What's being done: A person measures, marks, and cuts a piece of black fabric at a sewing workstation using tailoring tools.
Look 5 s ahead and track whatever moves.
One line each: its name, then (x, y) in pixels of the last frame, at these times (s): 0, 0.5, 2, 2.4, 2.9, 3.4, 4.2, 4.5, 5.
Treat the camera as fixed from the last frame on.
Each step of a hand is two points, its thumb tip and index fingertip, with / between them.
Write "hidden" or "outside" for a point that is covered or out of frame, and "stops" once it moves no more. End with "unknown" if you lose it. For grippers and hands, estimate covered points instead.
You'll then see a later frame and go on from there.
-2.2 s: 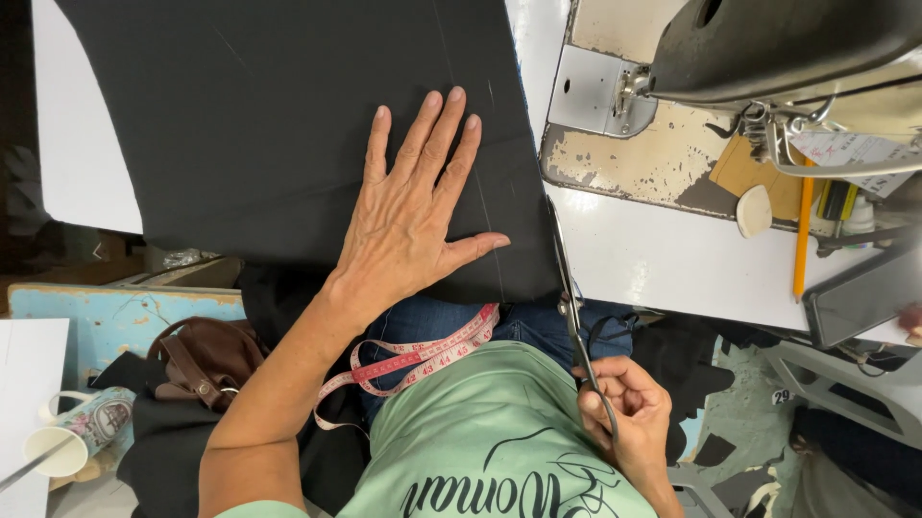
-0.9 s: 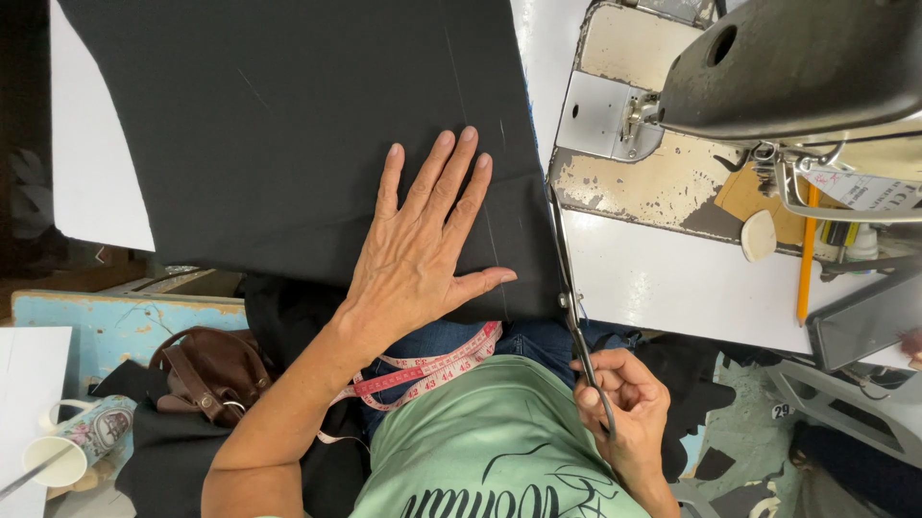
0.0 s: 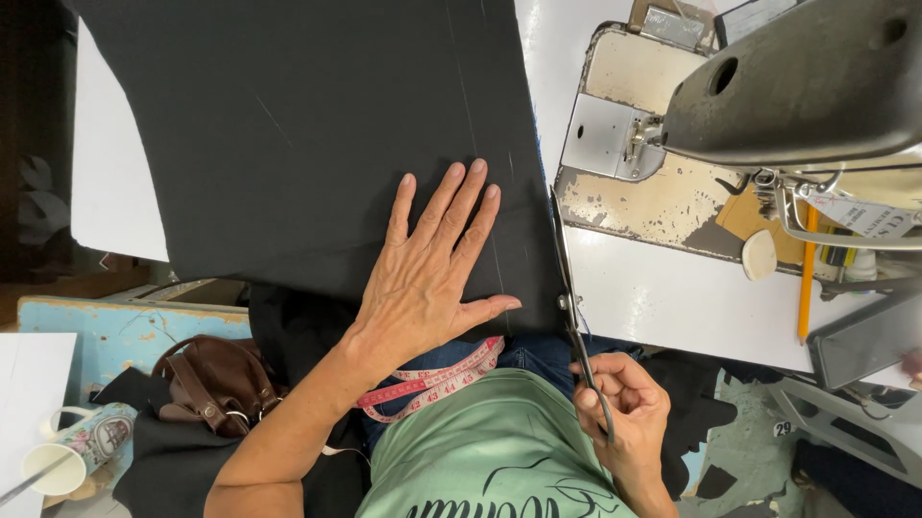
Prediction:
black fabric piece: (340, 158) (340, 155) (327, 137) (327, 131) (325, 124) (326, 120) (327, 118) (328, 123) (344, 171)
metal tailor's scissors: (571, 305) (569, 297) (561, 256) (559, 242) (558, 233) (553, 211) (551, 200) (556, 193) (585, 232)
left hand: (523, 299)/(498, 187) (522, 300)/(498, 187) (519, 301)/(496, 187) (519, 302)/(495, 186) (520, 301)/(494, 184) (519, 300)/(493, 185) (520, 301)/(493, 184) (519, 303)/(495, 188) (492, 210)/(491, 131)
right hand: (584, 389)/(576, 370) (576, 381)/(574, 365) (566, 339)/(568, 326) (573, 322)/(567, 313) (568, 312)/(565, 305) (562, 292)/(562, 286) (556, 280)/(562, 277) (565, 270)/(568, 268) (598, 294)/(596, 292)

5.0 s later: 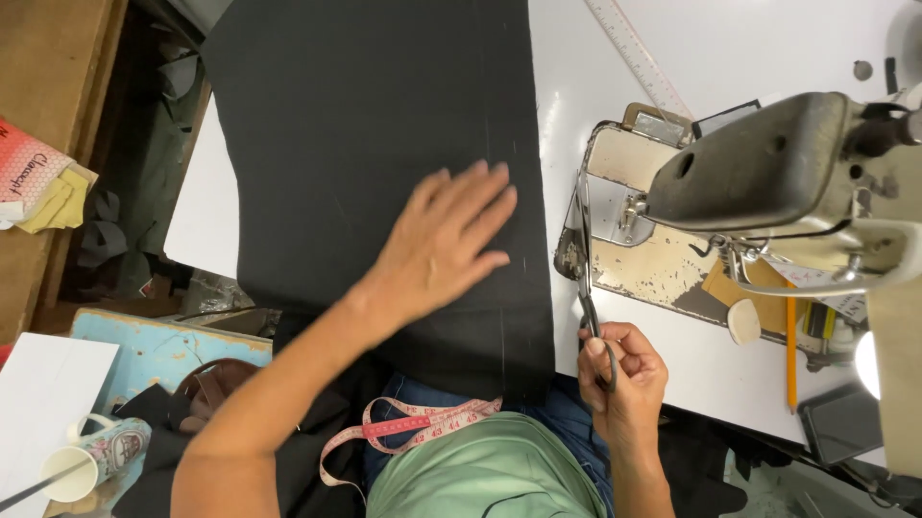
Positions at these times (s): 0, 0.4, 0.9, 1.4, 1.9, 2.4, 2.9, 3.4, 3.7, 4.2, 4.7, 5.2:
black fabric piece: (389, 216) (407, 241) (405, 272) (404, 304) (399, 304) (391, 299) (393, 298) stops
metal tailor's scissors: (585, 285) (585, 289) (579, 297) (588, 332) (561, 331) (551, 312) (550, 314) (548, 302) (547, 299) (547, 283) stops
left hand: (506, 258)/(509, 194) (528, 327)/(510, 248) (505, 248)/(485, 194) (530, 284)/(519, 267) (523, 276)/(521, 266) stops
right hand: (595, 340)/(593, 339) (594, 348)/(590, 343) (591, 370)/(589, 363) (600, 411)/(601, 396) (584, 410)/(570, 401) (559, 388)/(559, 382) (553, 390)/(557, 386) (553, 377)/(553, 370) (547, 374)/(551, 370) (552, 354)/(552, 353) (553, 352)/(551, 349) (547, 340)/(551, 341)

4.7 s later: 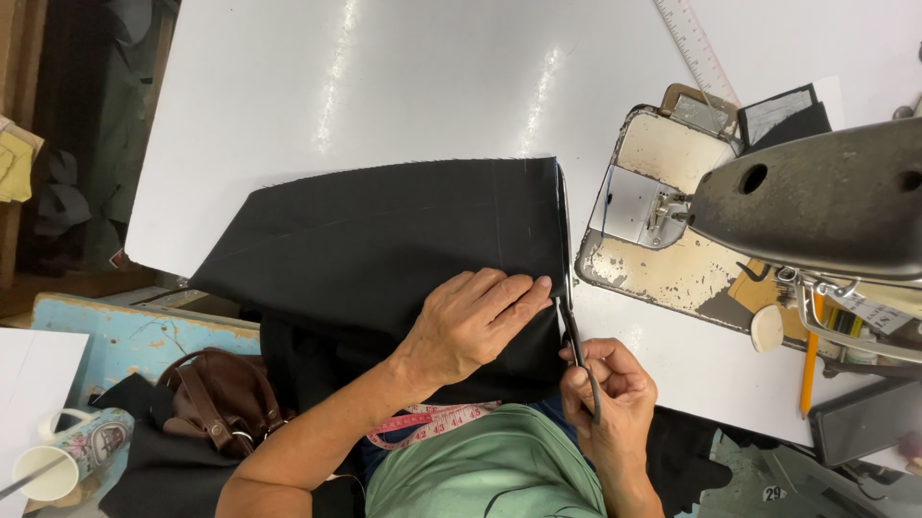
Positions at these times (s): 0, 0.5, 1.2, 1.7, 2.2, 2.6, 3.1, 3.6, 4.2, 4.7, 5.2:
black fabric piece: (395, 305) (395, 305) (396, 303) (401, 311) (402, 312) (396, 309) (389, 251) (395, 203) (397, 174) (398, 152) (404, 164)
metal tailor's scissors: (566, 285) (566, 282) (568, 274) (567, 265) (565, 259) (573, 267) (615, 336) (663, 370) (694, 300) (698, 294) (710, 300)
left hand: (543, 290)/(542, 283) (544, 292)/(541, 282) (546, 293)/(543, 283) (546, 294)/(542, 288) (548, 298)/(539, 299) (548, 288)/(550, 245) (532, 194)/(525, 126) (537, 194)/(531, 99) unknown
right hand: (572, 367)/(567, 359) (565, 352)/(567, 350) (566, 339)/(574, 338) (567, 332)/(572, 328) (570, 326)/(572, 324) (584, 331)/(580, 330) (624, 421)/(621, 413) (652, 453)/(663, 448) (675, 381)/(706, 362) (682, 375)/(696, 355) (527, 400)/(566, 339)

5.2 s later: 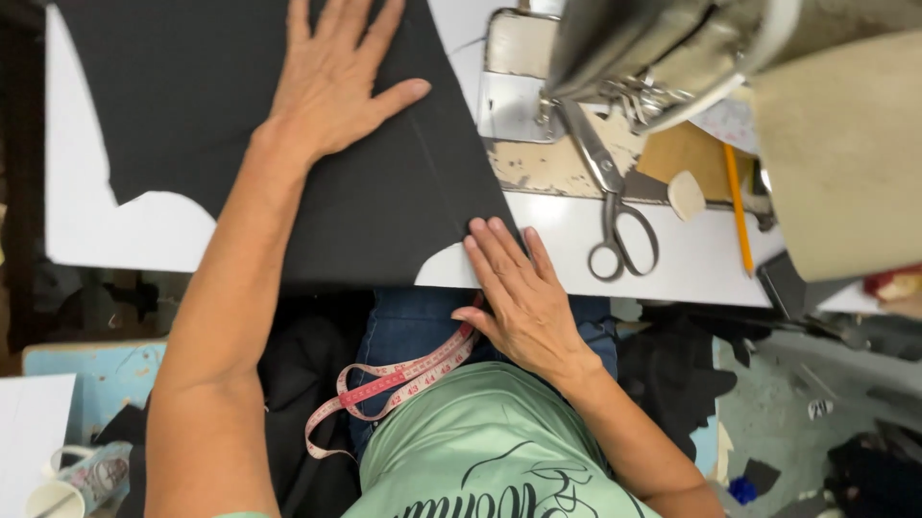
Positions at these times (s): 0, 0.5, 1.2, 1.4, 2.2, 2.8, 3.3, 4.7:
black fabric piece: (288, 122) (286, 104) (283, 140) stops
white tailor's chalk: (686, 194) (686, 194) (686, 194) (686, 194) (684, 199) (697, 213) hidden (748, 210)
clear plastic ruler: hidden hidden hidden hidden hidden hidden outside (408, 157)
yellow pencil: (738, 209) (738, 196) (734, 187) (732, 174) (723, 164) stops
left hand: (424, 79)/outside (450, 212)/(426, 121) (446, 207)/(421, 141) (439, 204)/(422, 155) (435, 198)/(421, 158) outside outside (440, 204)/(371, 107)
right hand: (450, 313)/(467, 242) (737, 231)/(743, 210) (734, 231)/(728, 220) (721, 224)/(726, 211) (678, 194)/(692, 197) (710, 216)/(722, 210) (757, 195)/(785, 197) (726, 211)/(757, 204)

